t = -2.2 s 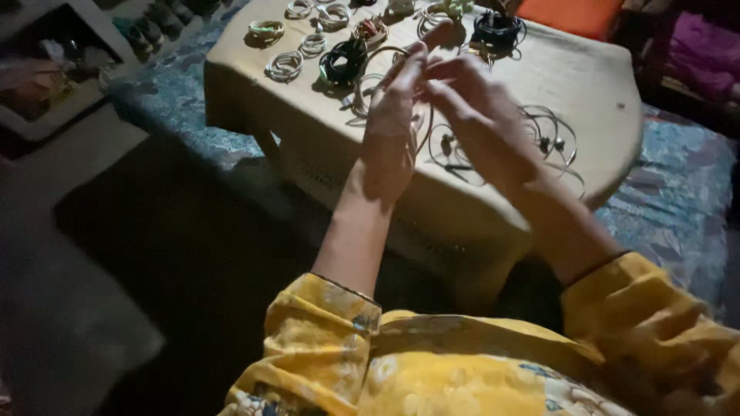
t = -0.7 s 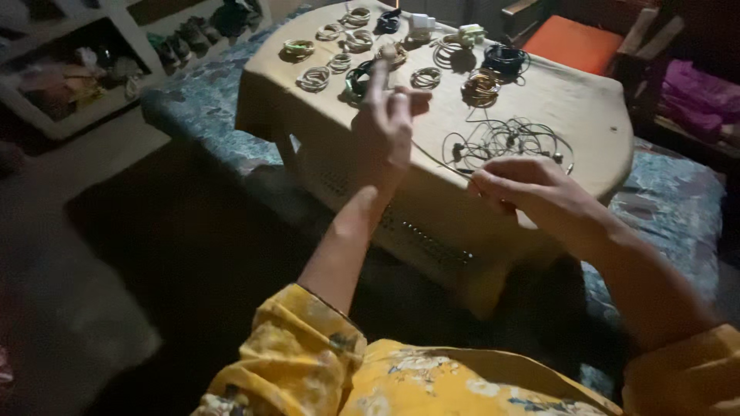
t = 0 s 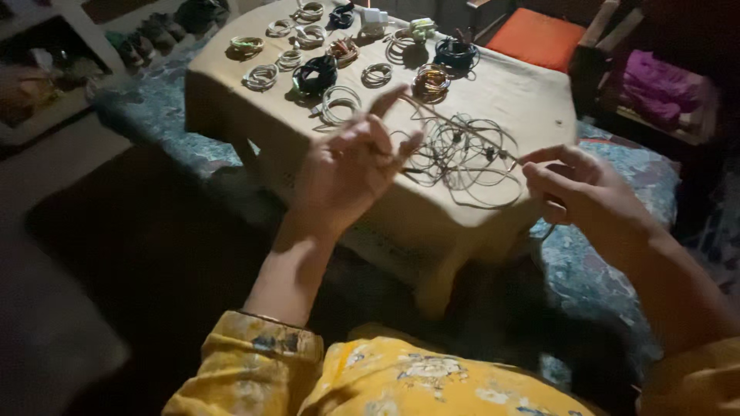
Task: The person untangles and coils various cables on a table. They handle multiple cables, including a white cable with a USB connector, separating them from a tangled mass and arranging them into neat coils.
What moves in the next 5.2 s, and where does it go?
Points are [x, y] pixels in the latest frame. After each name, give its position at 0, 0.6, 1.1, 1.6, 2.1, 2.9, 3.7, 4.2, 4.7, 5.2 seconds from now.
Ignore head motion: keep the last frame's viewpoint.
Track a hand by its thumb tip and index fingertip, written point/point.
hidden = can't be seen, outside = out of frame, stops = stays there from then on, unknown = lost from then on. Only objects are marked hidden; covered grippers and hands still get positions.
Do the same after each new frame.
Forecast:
gold cable: [430, 113] [432, 185] [449, 136] [513, 186] [502, 188] [468, 217] [496, 205] [481, 141] [464, 161] [464, 166]
left hand: [364, 117]/[400, 87] [414, 110]/[421, 95] [401, 145]/[431, 137] [494, 192]/[522, 189] [494, 188]/[514, 172] [462, 213]/[471, 234] [481, 191]/[497, 214] [433, 114]/[460, 116] [427, 150]/[445, 164] [428, 156]/[449, 174]
right hand: [534, 172]/[522, 170] [486, 210]/[476, 233] [521, 182]/[498, 194] [556, 151]/[541, 162] [556, 149]/[544, 152] [505, 196]/[496, 196] [520, 178]/[508, 184] [472, 185]/[452, 179] [496, 165]/[461, 168] [477, 179]/[461, 173]

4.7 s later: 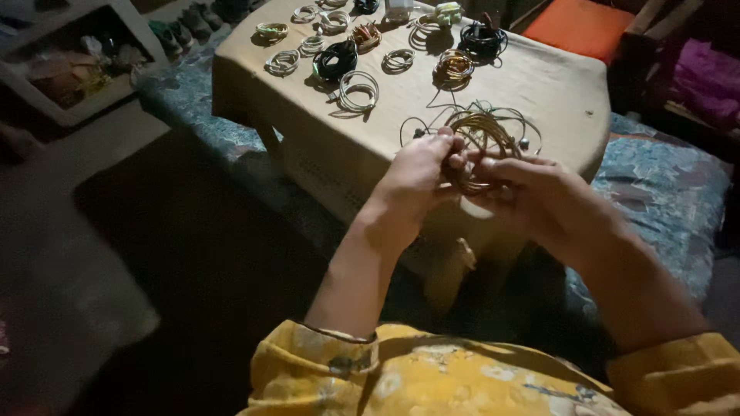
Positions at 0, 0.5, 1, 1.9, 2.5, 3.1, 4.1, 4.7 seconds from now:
gold cable: [481, 150] [483, 155] [475, 153] [467, 121] [485, 117] [460, 137] [459, 159] [430, 155]
left hand: [443, 138]/[462, 153] [446, 144]/[467, 163] [434, 145]/[451, 160] [422, 122]/[443, 134] [444, 126]/[475, 134] [424, 144]/[439, 155] [423, 162]/[448, 159] [385, 147]/[411, 150]
right hand: [514, 155]/[477, 157] [495, 170]/[480, 163] [509, 132]/[513, 116] [529, 92]/[536, 89] [532, 110]/[488, 135] [478, 142]/[466, 139] [483, 165]/[468, 168] [441, 160]/[467, 115]

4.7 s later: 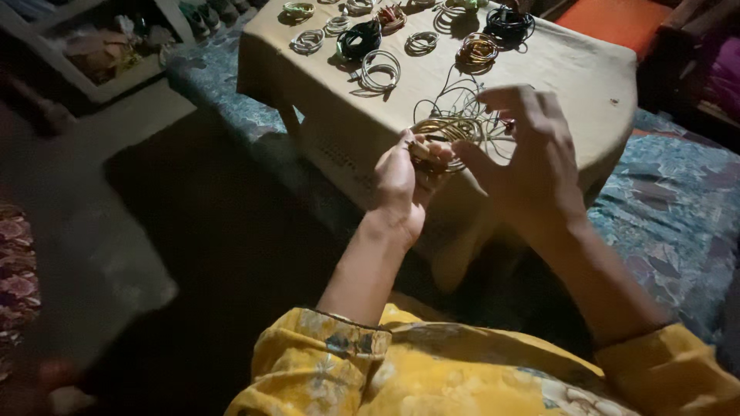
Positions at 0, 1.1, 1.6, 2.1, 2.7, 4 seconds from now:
gold cable: [446, 143] [414, 76] [406, 17] [429, 10] [432, 13] [420, 29]
left hand: [402, 133]/[427, 137] [387, 63]/[393, 71] outside [418, 3]/[434, 11] [430, 14]/[439, 22] [425, 16]/[436, 38]
right hand: [458, 146]/[486, 101] [487, 32]/[470, 31] [399, 67]/[397, 57] [419, 32]/[433, 20] [431, 17]/[449, 2] outside

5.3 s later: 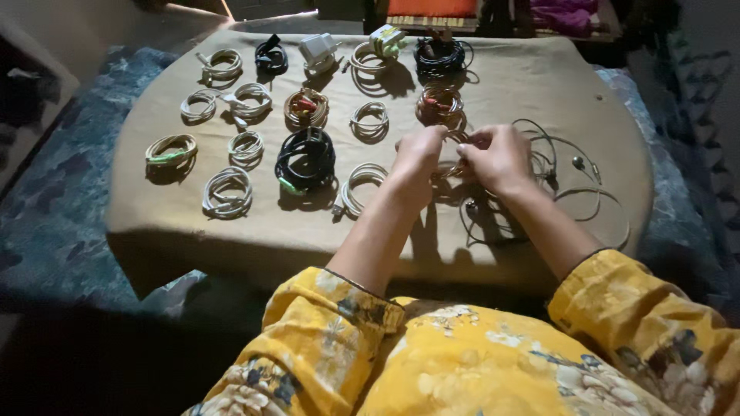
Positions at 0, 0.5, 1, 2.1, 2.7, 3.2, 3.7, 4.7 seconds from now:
tangled dark earphones: [534, 191] [517, 181] [547, 194] [666, 208] [623, 198] [628, 205] [677, 228] [585, 203]
left hand: [443, 127]/[444, 139] [469, 125]/[445, 111] [528, 187]/[505, 195] [613, 153]/[618, 171] [575, 138]/[566, 138] [597, 132]/[591, 117] [733, 175]/[708, 153] [554, 193]/[530, 190]
right hand: [463, 149]/[466, 145] [555, 128]/[550, 126] [575, 169]/[574, 166] [685, 84]/[651, 86] [664, 129]/[637, 134] outside/[731, 63] [674, 141]/[636, 148] [593, 197]/[575, 191]

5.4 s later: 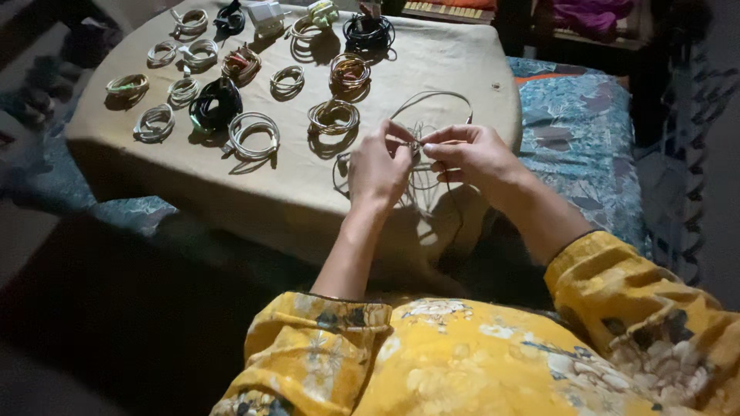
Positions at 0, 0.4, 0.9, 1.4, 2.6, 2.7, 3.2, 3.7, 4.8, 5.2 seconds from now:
tangled dark earphones: [419, 155] [423, 155] [414, 154] [427, 154] [435, 163] [434, 161] [431, 153] [434, 149] [414, 162] [417, 156]
left hand: [402, 145]/[406, 136] [414, 144]/[413, 139] [385, 126]/[384, 130] [424, 121]/[419, 138] [457, 113]/[468, 138] [438, 107]/[452, 123] [406, 100]/[386, 102] [421, 116]/[396, 102] [354, 108]/[361, 141] [420, 166]/[433, 176]
right hand: [429, 147]/[423, 145] [431, 143]/[425, 144] [454, 125]/[453, 140] [439, 123]/[452, 121] [452, 113]/[446, 101] [457, 109]/[451, 99] [485, 101]/[476, 92] [465, 111]/[459, 99] [446, 128]/[445, 139] [419, 169]/[414, 174]

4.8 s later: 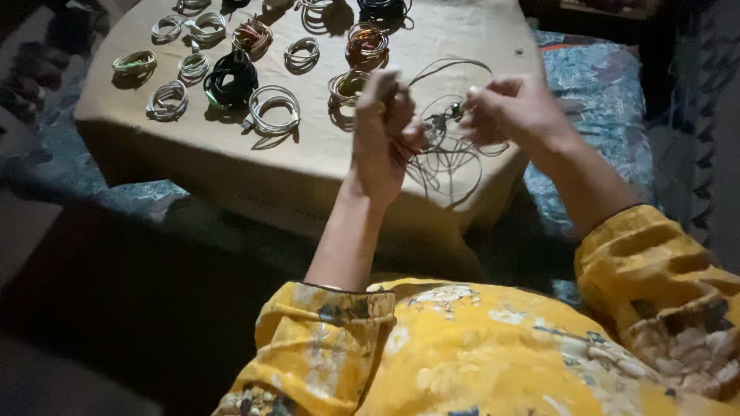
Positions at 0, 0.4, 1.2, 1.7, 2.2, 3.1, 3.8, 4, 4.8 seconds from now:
tangled dark earphones: [444, 129] [445, 124] [449, 126] [447, 127] [446, 120] [457, 118] [451, 126] [451, 126] [458, 122]
left hand: [388, 70]/[394, 106] [453, 131]/[462, 144] [428, 118]/[421, 139] [426, 130]/[421, 129] [427, 130]/[428, 125] [429, 104]/[434, 99] [414, 131]/[414, 129] [417, 132]/[417, 126] [426, 132]/[434, 125]
right hand: [474, 95]/[470, 108] [446, 138]/[439, 144] [456, 126]/[477, 101] [469, 126]/[462, 124] [460, 126]/[456, 137] [469, 85]/[455, 95] [471, 111]/[498, 107] [467, 100]/[484, 102] [499, 107]/[478, 113]

